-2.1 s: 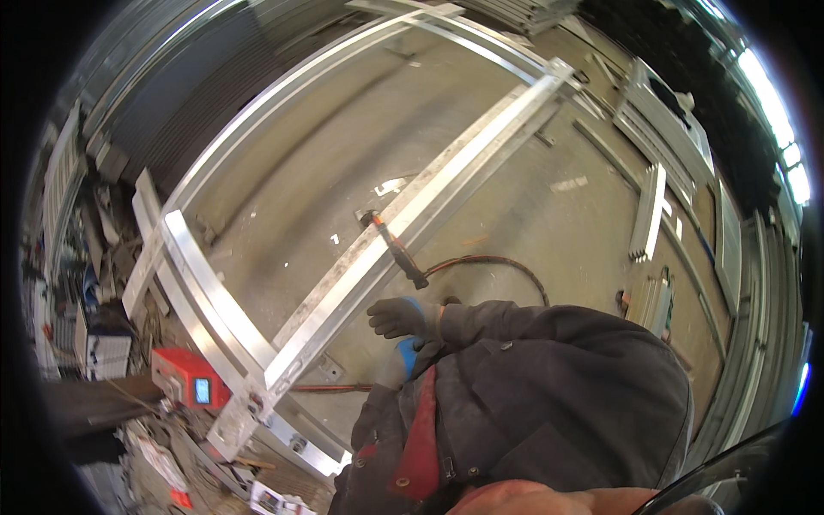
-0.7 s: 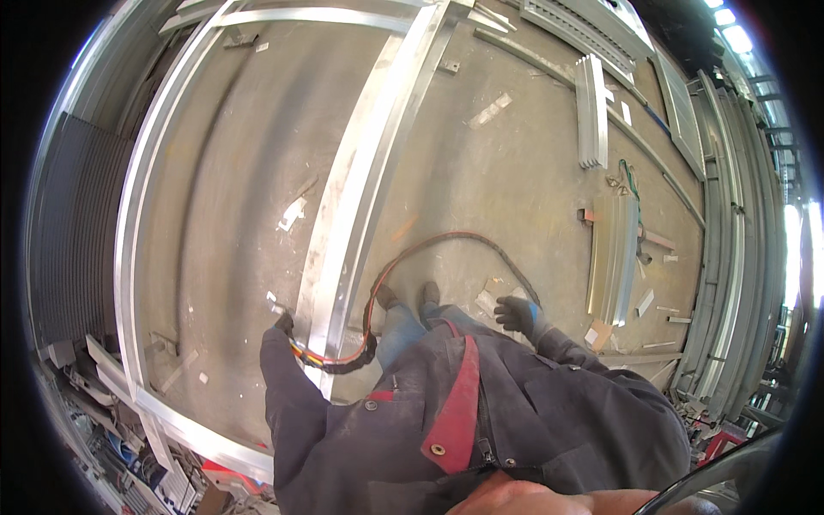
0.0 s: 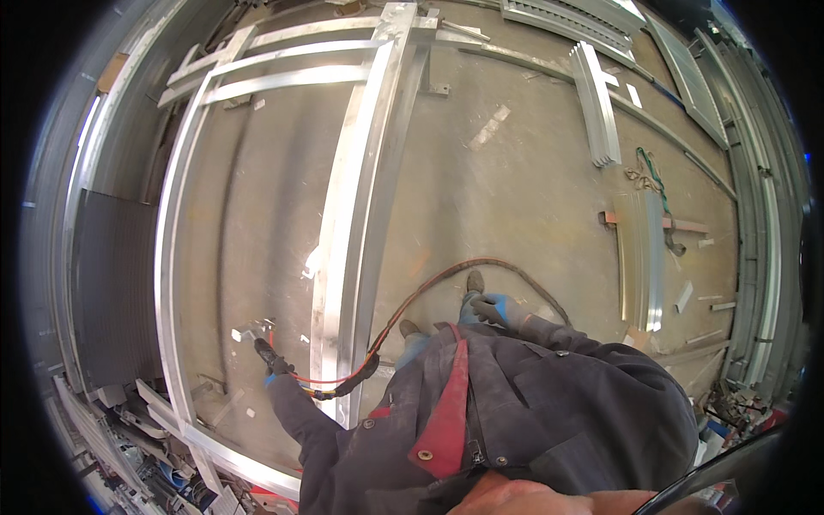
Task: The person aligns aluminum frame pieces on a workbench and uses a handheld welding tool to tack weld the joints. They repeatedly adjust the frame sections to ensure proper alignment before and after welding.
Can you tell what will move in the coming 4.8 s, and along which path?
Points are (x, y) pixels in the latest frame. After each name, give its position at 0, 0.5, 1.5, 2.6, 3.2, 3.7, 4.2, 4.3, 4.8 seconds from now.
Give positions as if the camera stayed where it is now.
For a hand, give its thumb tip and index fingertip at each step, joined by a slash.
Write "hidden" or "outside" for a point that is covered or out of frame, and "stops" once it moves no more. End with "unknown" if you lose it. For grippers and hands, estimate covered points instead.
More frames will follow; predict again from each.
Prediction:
handheld welding torch with cable: (264, 350) (381, 131) outside (381, 12) (383, 22) (371, 15) stops
wide aluminum crosspiece: (286, 79) (286, 79) (286, 79) (286, 79) (286, 79) (280, 81) (282, 96) stops
left hand: (274, 354)/(271, 358) (384, 178)/(360, 168) (460, 69)/(447, 63) (405, 74)/(400, 83) (402, 67)/(398, 77) (367, 89)/(361, 99) (334, 89)/(343, 102) (338, 90)/(348, 100) (342, 92)/(350, 105)
right hand: (473, 304)/(472, 308) (413, 143)/(393, 153) outside (376, 19)/(382, 22) (381, 30)/(391, 29) (377, 26)/(373, 19) (366, 64)/(365, 62) stops

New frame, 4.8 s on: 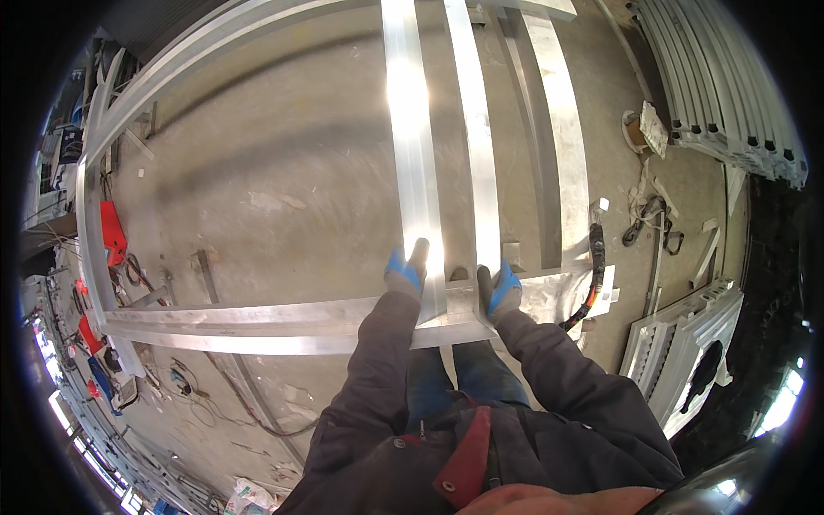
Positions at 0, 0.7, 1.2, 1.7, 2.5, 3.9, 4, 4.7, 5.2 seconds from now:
wide aluminum crosspiece: (411, 134) (412, 133) (411, 130) (417, 220) (413, 142) (404, 126) (404, 128) (409, 127) (411, 127)
narrow mitered aluminum profile: (479, 136) (479, 134) (478, 132) (472, 225) (471, 140) (475, 125) stops
left hand: (423, 239)/(413, 245) (424, 258)/(420, 260) (425, 257)/(415, 257) (423, 254)/(410, 255) (430, 256)/(417, 253) (423, 258)/(409, 256) (423, 259)/(408, 257) (429, 259)/(416, 261) (428, 259)/(415, 262)
right hand: (479, 272)/(494, 254) (480, 271)/(496, 251) (482, 262)/(505, 241) (479, 251)/(505, 227) (481, 252)/(504, 230) stops

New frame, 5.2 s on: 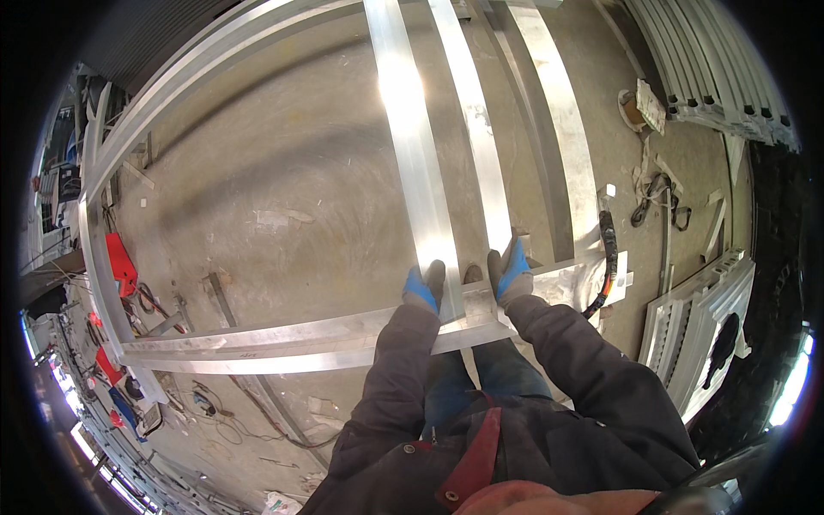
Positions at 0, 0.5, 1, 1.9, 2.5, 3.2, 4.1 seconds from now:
wide aluminum crosspiece: (411, 133) (418, 132) (424, 132) (429, 132) (433, 134) (437, 134) (458, 222)
narrow mitered aluminum profile: (480, 133) (480, 134) (481, 134) (479, 135) (481, 135) (480, 136) (497, 217)
left hand: (441, 263)/(428, 267) (449, 262)/(435, 266) (451, 262)/(435, 267) (458, 264)/(440, 265) (461, 262)/(445, 273) (466, 266)/(453, 264) (472, 268)/(452, 267)

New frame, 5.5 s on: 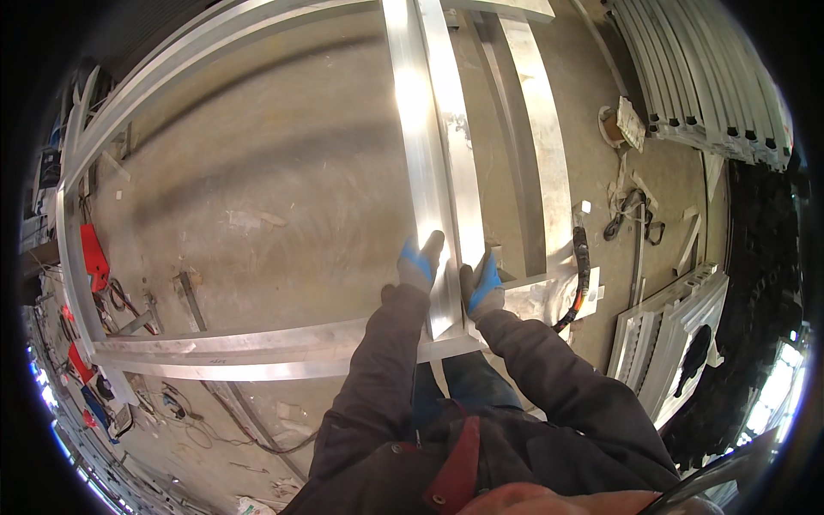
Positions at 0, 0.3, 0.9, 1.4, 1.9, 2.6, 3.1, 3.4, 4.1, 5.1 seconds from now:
wide aluminum crosspiece: (420, 139) (420, 138) (421, 139) (419, 143) (419, 144) (419, 150) (431, 219) (432, 221) (428, 195) (421, 136)
narrow mitered aluminum profile: (458, 139) (458, 139) (459, 140) (458, 145) (458, 146) (459, 152) (468, 218) (469, 220) (465, 197) (457, 136)
left hand: (441, 234)/(428, 243) (433, 235)/(432, 241) (439, 234)/(423, 239) (435, 249)/(428, 256) (440, 254)/(427, 257) (432, 259)/(425, 259) (440, 259)/(427, 259) (438, 257)/(425, 258) (435, 262)/(424, 260) (432, 227)/(430, 239)

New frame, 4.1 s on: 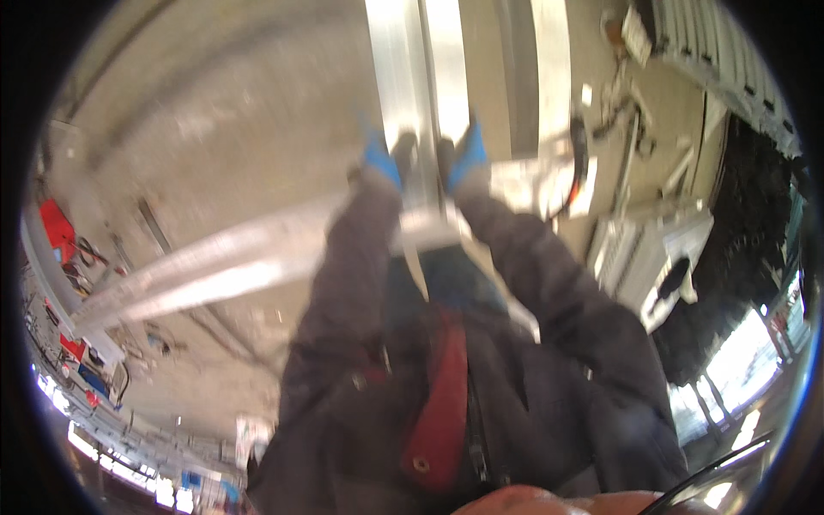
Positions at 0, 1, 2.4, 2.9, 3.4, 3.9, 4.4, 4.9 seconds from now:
wide aluminum crosspiece: (400, 62) outside (395, 23) (402, 101) (404, 98) (395, 29) (392, 5) (393, 6)
narrow mitered aluminum profile: (447, 62) outside (441, 25) (451, 98) (453, 93) (442, 27) (440, 5) (441, 6)
left hand: (408, 136)/(394, 135) (404, 96)/(401, 110) (404, 103)/(385, 113) (418, 143)/(396, 140) (419, 140)/(394, 141) (375, 137)/(391, 125) (421, 131)/(407, 128) (415, 135)/(404, 127)

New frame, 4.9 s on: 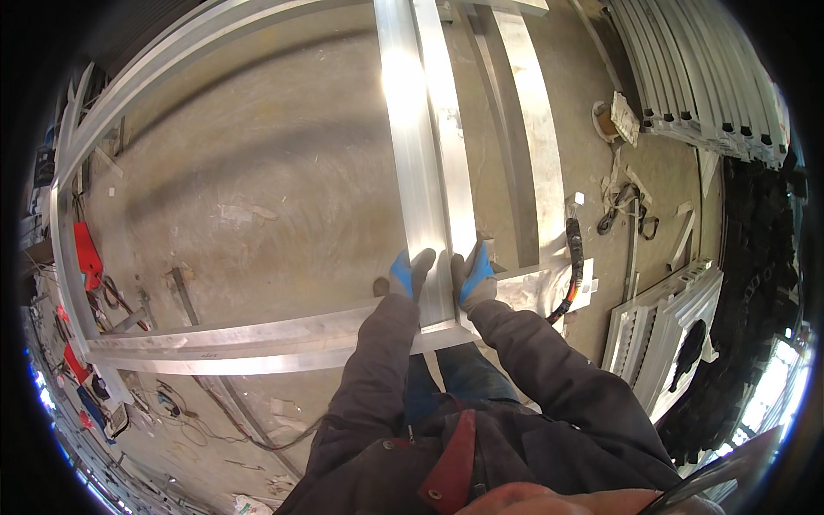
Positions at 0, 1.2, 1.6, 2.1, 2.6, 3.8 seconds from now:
wide aluminum crosspiece: (412, 135) (415, 145) (405, 129) (404, 117) (412, 126) (404, 110)
narrow mitered aluminum profile: (451, 135) (453, 145) (446, 130) (444, 122) (452, 131) (445, 112)
left hand: (433, 253)/(424, 245) (431, 245)/(424, 241) (418, 193)/(409, 195) (419, 193)/(410, 204) (390, 131)/(417, 131) (377, 85)/(394, 92)
right hand: (454, 257)/(479, 233) (456, 257)/(479, 234) (430, 281)/(469, 244) (405, 306)/(442, 264) (417, 305)/(450, 262) (442, 191)/(479, 168)

